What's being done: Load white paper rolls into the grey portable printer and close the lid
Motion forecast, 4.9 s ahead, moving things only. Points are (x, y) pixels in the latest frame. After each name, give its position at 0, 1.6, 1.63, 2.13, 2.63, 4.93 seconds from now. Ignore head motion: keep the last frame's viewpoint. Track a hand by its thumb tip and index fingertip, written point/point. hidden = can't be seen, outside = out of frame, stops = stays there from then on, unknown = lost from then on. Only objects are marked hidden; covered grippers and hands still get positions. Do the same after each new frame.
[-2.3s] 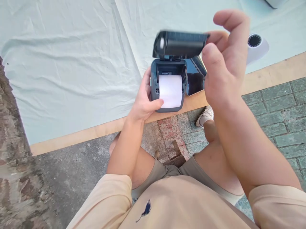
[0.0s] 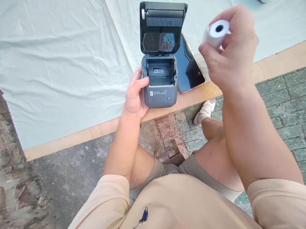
white paper roll with small core: (216, 35) hidden hidden (211, 44) stops
white paper roll with large black core: hidden (230, 24) (201, 42) (162, 79) (164, 85) hidden
left hand: (148, 76)/(152, 65) (150, 74)/(153, 66) (150, 74)/(153, 66) (146, 73)/(153, 67) (160, 91)/(155, 66) (149, 75)/(154, 67)
right hand: (200, 55)/(206, 35) (220, 37)/(225, 17) (201, 50)/(201, 35) (158, 81)/(157, 86) unknown

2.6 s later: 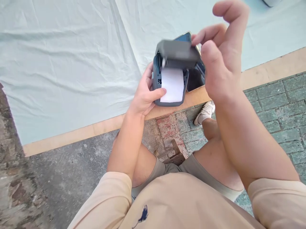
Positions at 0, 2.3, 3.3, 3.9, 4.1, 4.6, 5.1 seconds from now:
grey portable printer: (171, 80) (169, 79) (169, 79) (166, 76) (163, 78) (170, 81) (169, 83)
white paper roll with small core: (223, 42) (223, 42) (224, 29) (216, 31) (179, 73) (181, 66) (169, 72)
white paper roll with large black core: (172, 83) hidden hidden (255, 39) stops
left hand: (170, 87)/(164, 63) (158, 71)/(163, 64) (158, 72)/(161, 65) (150, 66)/(159, 67) (151, 66)/(159, 69) (159, 72)/(162, 64) (159, 70)/(163, 64)

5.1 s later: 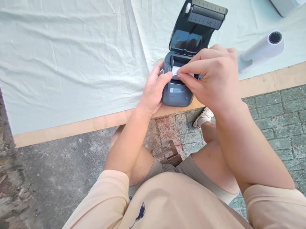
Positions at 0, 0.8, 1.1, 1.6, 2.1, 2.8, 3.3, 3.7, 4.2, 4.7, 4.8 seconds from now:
grey portable printer: (178, 82) (183, 80) (183, 82) (178, 81) (185, 83) (181, 77) (179, 80) (180, 78) (180, 81) stops
white paper roll with small core: (179, 71) (185, 87) (183, 93) (176, 92) (185, 81) (214, 63) (244, 45) stops
white paper roll with large black core: (263, 48) (263, 48) (263, 48) (263, 48) (263, 48) (263, 48) (263, 48) (285, 30) (184, 72) (177, 78) (179, 78)
left hand: (170, 68)/(174, 63) (178, 84)/(178, 63) (165, 63)/(179, 64) (165, 68)/(172, 57) (180, 76)/(180, 62) (172, 68)/(177, 60) (171, 68)/(175, 61) (170, 69)/(175, 60) (174, 70)/(176, 61) (170, 67)/(178, 63) (177, 75)/(178, 65)
right hand: (177, 74)/(176, 78) (243, 36)/(240, 17) (188, 85)/(190, 62) (185, 88)/(188, 61) (189, 79)/(182, 73) unknown

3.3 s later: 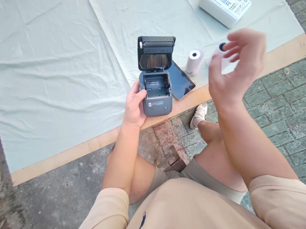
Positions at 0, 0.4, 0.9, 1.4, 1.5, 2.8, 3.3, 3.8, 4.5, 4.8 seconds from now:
white paper roll with large black core: (219, 54) (233, 38) (159, 86) (155, 91) (157, 92) (159, 103) (159, 105) (158, 102) (194, 66) (236, 51)
left hand: (145, 87)/(150, 79) (145, 88)/(149, 79) (147, 88)/(150, 79) (143, 87)/(152, 80) (150, 92)/(153, 81) (144, 87)/(148, 79) (147, 90)/(153, 81) (142, 87)/(148, 81) (147, 88)/(151, 80) (147, 87)/(153, 79)
right hand: (209, 60)/(221, 40) (225, 43)/(242, 23) (161, 89)/(150, 79) (156, 92)/(156, 99) (157, 96)/(155, 102) (164, 93)/(160, 76) (164, 90)/(161, 78) (166, 93)/(167, 80) (196, 69)/(192, 42) (226, 54)/(233, 44)

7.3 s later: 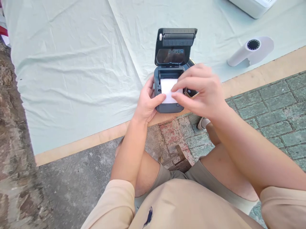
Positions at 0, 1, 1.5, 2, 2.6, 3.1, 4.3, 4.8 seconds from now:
white paper roll with small core: (170, 88) (171, 101) (172, 99) (172, 85) (184, 73) (218, 50) (216, 53) (216, 53)
white paper roll with large black core: (246, 52) (246, 52) (246, 52) (246, 52) (246, 52) (246, 52) (173, 79) (169, 82)
left hand: (168, 93)/(165, 75) (155, 82)/(160, 75) (155, 79)/(162, 74) (160, 85)/(165, 73) (160, 85)/(163, 74) (160, 82)/(165, 75) (162, 84)/(163, 75) (162, 85)/(164, 74)
right hand: (172, 90)/(173, 94) (174, 91)/(172, 66) (177, 89)/(178, 68) (176, 83)/(174, 81) (187, 82)/(183, 58) (200, 62)/(209, 44) (176, 81)/(168, 80) (172, 79)/(168, 85)

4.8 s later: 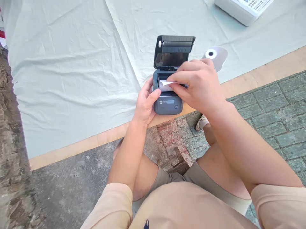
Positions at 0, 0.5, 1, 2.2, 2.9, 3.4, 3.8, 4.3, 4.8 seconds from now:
white paper roll with small core: (211, 57) (211, 57) (211, 57) (211, 57) (211, 57) (211, 57) (213, 54) (169, 84) (172, 82)
white paper roll with large black core: (166, 85) (171, 93) (170, 102) (264, 31) (253, 47) (240, 54) stops
left hand: (160, 88)/(161, 77) (166, 98)/(163, 76) (150, 81)/(161, 78) (160, 88)/(160, 79) (159, 85)/(163, 76) (160, 87)/(163, 76) (160, 86)/(163, 77) (161, 87)/(160, 78) (162, 89)/(161, 78)
right hand: (169, 82)/(166, 88) (196, 62)/(197, 36) (168, 93)/(168, 72) (260, 31)/(249, 9) (238, 53)/(255, 33) (228, 64)/(264, 16) (210, 58)/(216, 39) (173, 88)/(164, 80) (175, 86)/(165, 81)

